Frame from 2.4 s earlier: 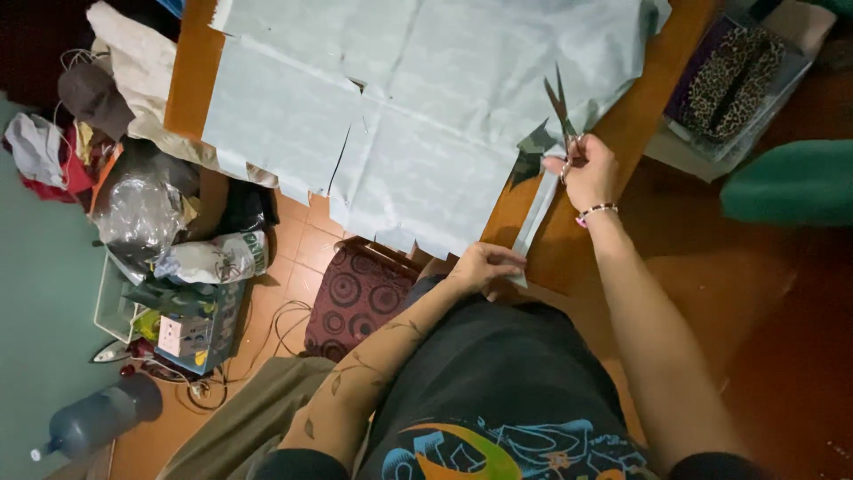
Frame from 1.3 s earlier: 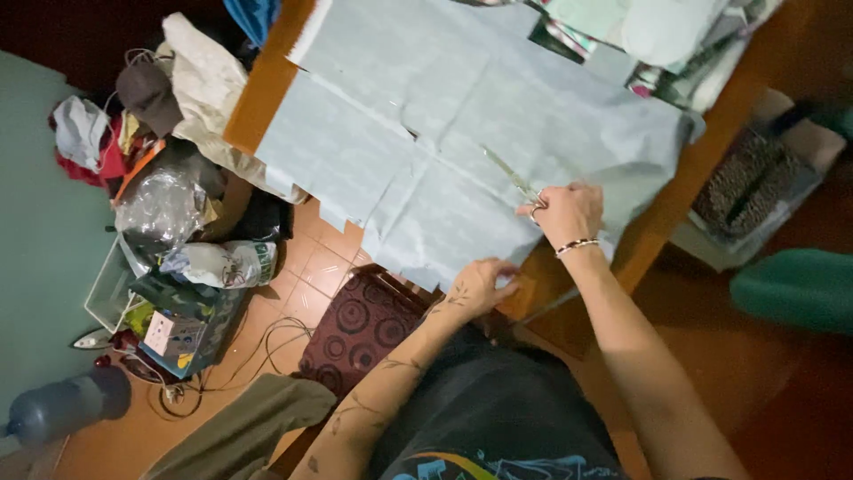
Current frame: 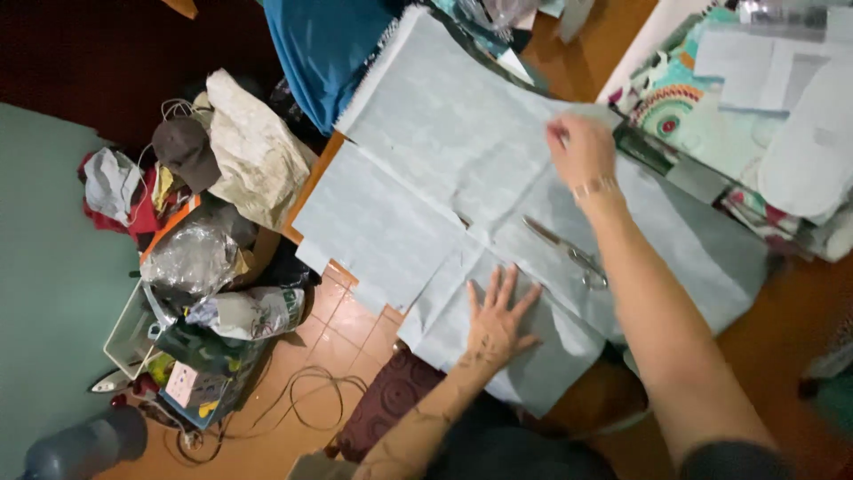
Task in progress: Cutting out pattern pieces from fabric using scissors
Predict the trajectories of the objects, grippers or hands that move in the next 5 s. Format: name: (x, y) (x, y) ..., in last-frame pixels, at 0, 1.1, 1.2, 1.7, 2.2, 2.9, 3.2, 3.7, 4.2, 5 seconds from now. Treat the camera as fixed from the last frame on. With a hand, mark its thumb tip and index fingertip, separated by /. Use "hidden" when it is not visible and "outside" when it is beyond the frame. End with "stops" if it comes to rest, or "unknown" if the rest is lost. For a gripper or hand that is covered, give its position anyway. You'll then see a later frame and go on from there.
large pale blue fabric sheet: (500, 227) (524, 233) (533, 244) (530, 268) (534, 282) (528, 276) (529, 278) (524, 286) (523, 286) (514, 228)
white rectangular pattern strip: (586, 113) (747, 344) (715, 424) outside (634, 466) (629, 462) (608, 451) (604, 449) (621, 450) (677, 182)
long narrow fabric offcut: (613, 425) (613, 425) (613, 425) (568, 424) (576, 413) (576, 405) (588, 436) (578, 443) (596, 431) (608, 422)
left hand: (539, 341)/(540, 285) (545, 340)/(550, 303) (578, 375)/(587, 354) (620, 423)/(639, 399) (621, 444)/(655, 399) (597, 431)/(653, 396) (625, 457)/(657, 398) (620, 454)/(662, 399) (626, 465)/(656, 399) (629, 411)/(638, 397)
right hand: (551, 133)/(553, 132) (760, 335)/(779, 345) (738, 401)/(754, 405) (679, 454)/(690, 451) (647, 440)/(657, 432) (646, 441)/(650, 430) (625, 430)/(631, 419) (622, 430)/(629, 419) (643, 434)/(648, 422) (607, 228)/(619, 215)

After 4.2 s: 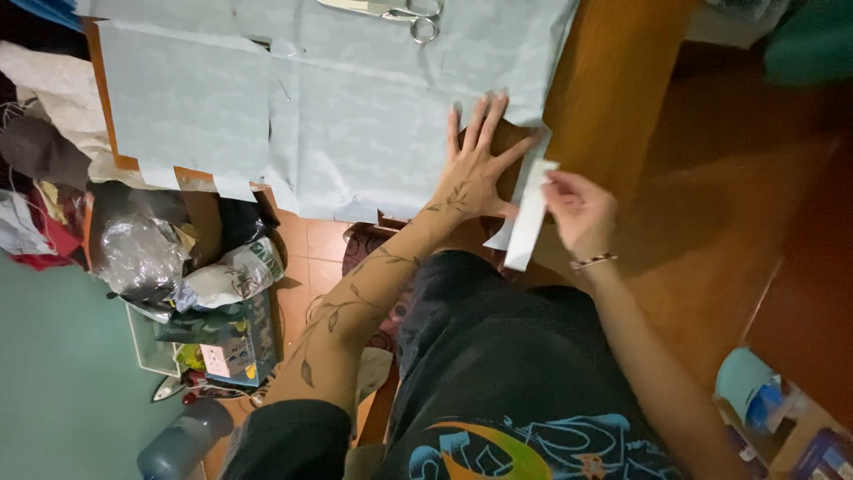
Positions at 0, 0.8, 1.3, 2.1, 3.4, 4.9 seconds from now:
metal scissors: (386, 11) (386, 11) (397, 26) (563, 197) (517, 148) outside
large pale blue fabric sheet: (333, 87) (354, 37) (359, 52) (339, 59) (345, 30) (357, 24)
white rectangular pattern strip: (530, 216) outside outside stops
long narrow fabric offcut: (510, 213) (521, 205) (500, 200) (492, 194) (493, 170) outside
left hand: (531, 224)/(536, 141) (529, 175)/(534, 156) (516, 185)/(519, 146) (486, 117)/(490, 120) (465, 102)/(483, 107) outside
right hand: (548, 189)/(551, 175) outside (440, 38)/(439, 25) (571, 245)/(585, 235) (526, 194)/(538, 194) (512, 52)/(530, 68)

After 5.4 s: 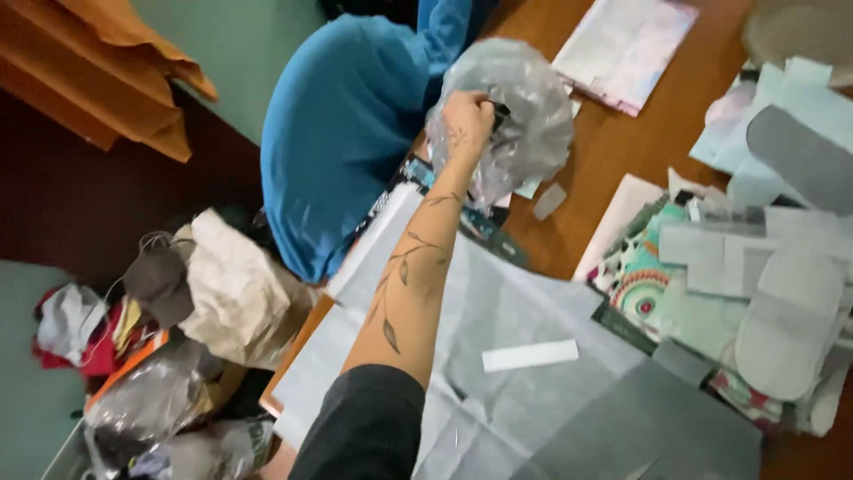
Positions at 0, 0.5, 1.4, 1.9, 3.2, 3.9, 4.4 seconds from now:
large pale blue fabric sheet: (513, 373) (513, 373) (513, 373) (509, 397) (550, 423) (568, 444) (572, 455)
left hand: (483, 108)/(490, 103) (548, 138)/(551, 122) outside outside outside outside outside

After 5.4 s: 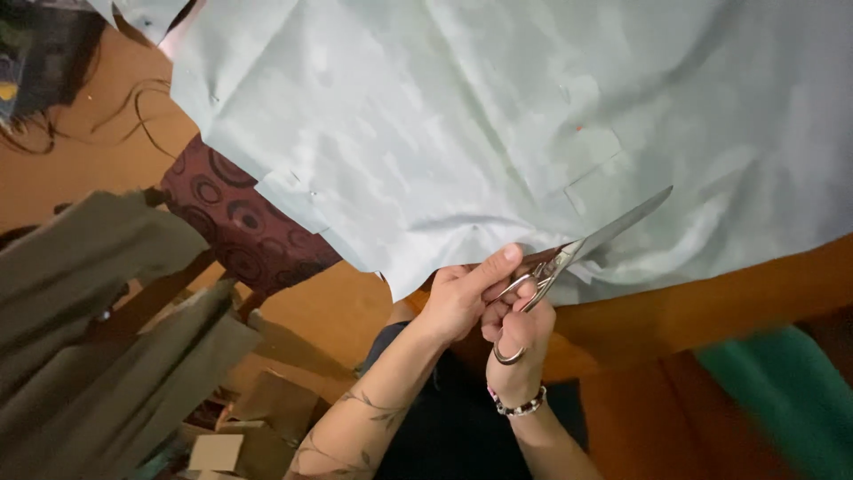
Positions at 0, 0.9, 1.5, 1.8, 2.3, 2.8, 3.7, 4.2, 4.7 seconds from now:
metal scissors: (566, 256) (600, 268) (603, 269) (600, 273) (583, 247) (588, 248) (782, 240) hidden hidden
large pale blue fabric sheet: (520, 133) (514, 168) (515, 170) (521, 165) (507, 154) (506, 154) (490, 156) (465, 144) (428, 162)
left hand: (509, 241)/(546, 252) (507, 255)/(512, 291) (506, 253)/(529, 279) (506, 253)/(525, 279) (505, 255)/(527, 278) (505, 255)/(514, 287) (386, 283)/(393, 272) (373, 263)/(370, 248) (349, 257)/(347, 225)
right hand: (506, 319)/(508, 317) (601, 360)/(616, 343) (601, 349)/(624, 349) (584, 351)/(628, 358) (589, 331)/(599, 316) (571, 318)/(622, 328) (785, 299)/(736, 241) unknown

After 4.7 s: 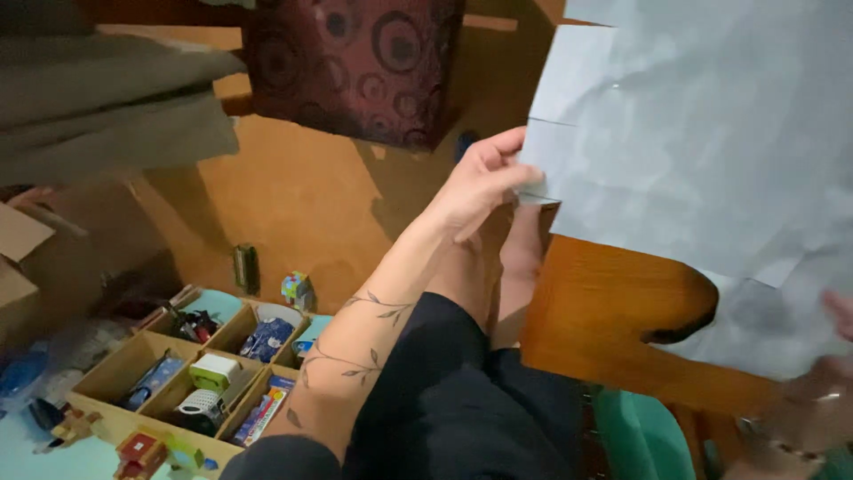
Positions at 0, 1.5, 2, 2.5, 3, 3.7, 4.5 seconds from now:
metal scissors: hidden (565, 252) (596, 280) (806, 358) (555, 277) (548, 210) (544, 194)
large pale blue fabric sheet: (700, 153) (690, 155) (690, 155) (690, 155) (722, 148) (684, 144) (684, 157)
small fabric scrap: (536, 196) (499, 240) (532, 282) (585, 301) (629, 315) stops
rectangular pale blue fabric piece: (570, 75) (570, 75) (570, 75) (570, 75) (553, 75) (554, 85) (549, 85)
left hand: (540, 171)/(553, 139) (515, 229)/(519, 226) (542, 277)/(550, 272) (629, 338)/(666, 309) (532, 80)/(552, 77) (561, 87)/(559, 93) (565, 108)/(558, 95)
right hand: (810, 342)/(807, 315) (578, 315)/(578, 332) (595, 330)/(586, 339) (755, 374)/(725, 381) (544, 346)/(532, 340) (517, 256)/(503, 263) (489, 230)/(489, 245)

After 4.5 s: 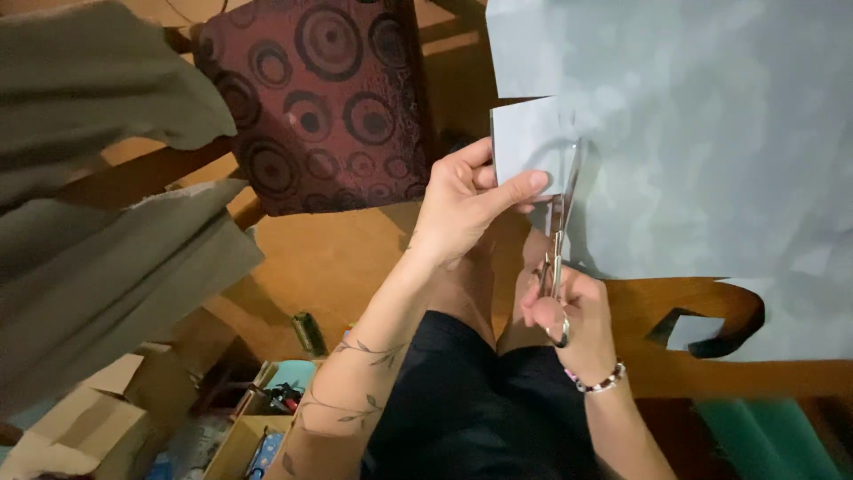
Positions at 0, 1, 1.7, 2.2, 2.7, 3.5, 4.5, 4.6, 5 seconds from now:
metal scissors: (557, 243) (567, 256) (566, 236) (563, 237) (569, 213) (566, 209) (564, 185) (565, 186) (599, 175)
large pale blue fabric sheet: (693, 160) (683, 153) (676, 141) (663, 139) (665, 141) (663, 134) (659, 135) (662, 135) (606, 122)
rectangular pale blue fabric piece: (525, 147) (522, 156) (521, 166) (515, 170) (524, 180) (524, 177) (526, 182) (525, 183) (489, 181)
left hand: (548, 176)/(537, 157) (538, 185)/(535, 168) (539, 196)/(536, 174) (533, 201)/(532, 180) (538, 211)/(538, 193) (536, 210)/(538, 194) (535, 214)/(536, 198) (534, 214)/(533, 195) (496, 215)/(500, 192)
right hand: (514, 297)/(519, 306) (526, 307)/(553, 330) (525, 290)/(554, 311) (526, 289)/(552, 316) (528, 268)/(561, 297) (530, 261)/(558, 298) (530, 244)/(564, 278) (534, 252)/(560, 279) (637, 243)/(642, 261)

